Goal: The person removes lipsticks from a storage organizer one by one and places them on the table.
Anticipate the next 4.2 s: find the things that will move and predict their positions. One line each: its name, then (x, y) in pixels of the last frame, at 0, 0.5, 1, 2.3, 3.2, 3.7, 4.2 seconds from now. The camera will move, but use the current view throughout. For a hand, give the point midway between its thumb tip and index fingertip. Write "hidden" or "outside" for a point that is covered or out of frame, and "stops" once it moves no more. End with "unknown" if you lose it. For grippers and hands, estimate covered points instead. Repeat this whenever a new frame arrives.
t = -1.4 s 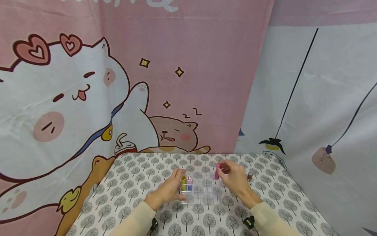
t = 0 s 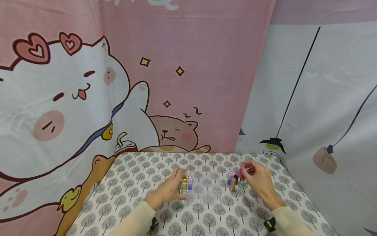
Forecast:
hot pink lipstick: (241, 172) (242, 177) (240, 182) (240, 184) stops
right hand: (247, 167) (247, 174) (246, 179) (246, 178) (221, 175) (204, 177) (196, 178)

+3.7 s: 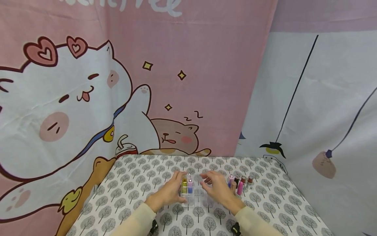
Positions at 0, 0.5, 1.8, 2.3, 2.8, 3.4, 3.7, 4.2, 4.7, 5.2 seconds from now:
pink and blue gradient lipstick: (190, 187) (190, 187) (191, 185) (193, 181) (202, 177) (218, 173) (226, 171) (242, 171) (249, 177) (251, 178)
right hand: (204, 180) (197, 181) (195, 181) (198, 177) (208, 174) (224, 169) (233, 168) (248, 167) (254, 173) (257, 174)

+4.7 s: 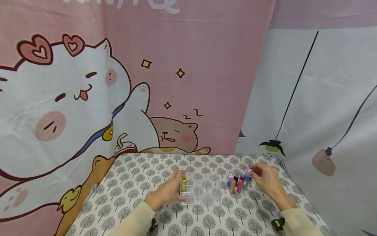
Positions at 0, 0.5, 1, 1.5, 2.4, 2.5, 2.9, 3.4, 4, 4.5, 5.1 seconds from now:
pink and blue gradient lipstick: (248, 175) (250, 177) (247, 184) (246, 187) stops
right hand: (254, 171) (256, 173) (253, 181) (251, 183) (248, 177) (245, 175) (230, 173) (209, 175) (191, 181) stops

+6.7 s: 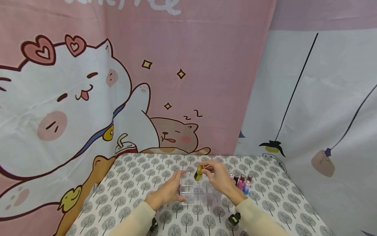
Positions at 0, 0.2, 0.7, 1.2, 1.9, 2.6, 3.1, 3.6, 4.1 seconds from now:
gold lipstick: (199, 173) (205, 172) (219, 168) (235, 166) (251, 169) (257, 177) (255, 183) stops
right hand: (204, 168) (211, 168) (225, 165) (241, 162) (258, 164) (263, 173) (261, 178) (259, 181) (259, 181)

